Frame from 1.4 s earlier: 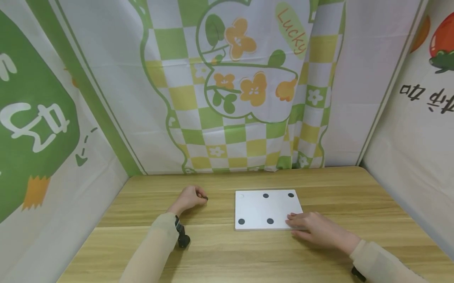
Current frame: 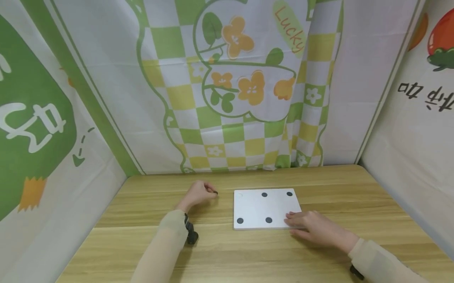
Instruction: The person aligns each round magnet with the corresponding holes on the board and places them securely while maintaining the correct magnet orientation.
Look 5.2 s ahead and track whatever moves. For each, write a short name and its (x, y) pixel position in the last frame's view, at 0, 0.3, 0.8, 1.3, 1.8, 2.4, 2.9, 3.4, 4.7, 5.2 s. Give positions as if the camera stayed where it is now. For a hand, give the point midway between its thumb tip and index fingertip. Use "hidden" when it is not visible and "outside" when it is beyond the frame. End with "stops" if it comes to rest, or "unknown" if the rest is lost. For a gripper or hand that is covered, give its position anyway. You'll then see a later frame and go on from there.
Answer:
small round black magnet: (216, 192) (219, 192) (225, 192) (230, 192) (234, 193) (237, 193) (239, 193) stops
left hand: (210, 193) (214, 192) (219, 192) (224, 193) (228, 193) (231, 193) stops

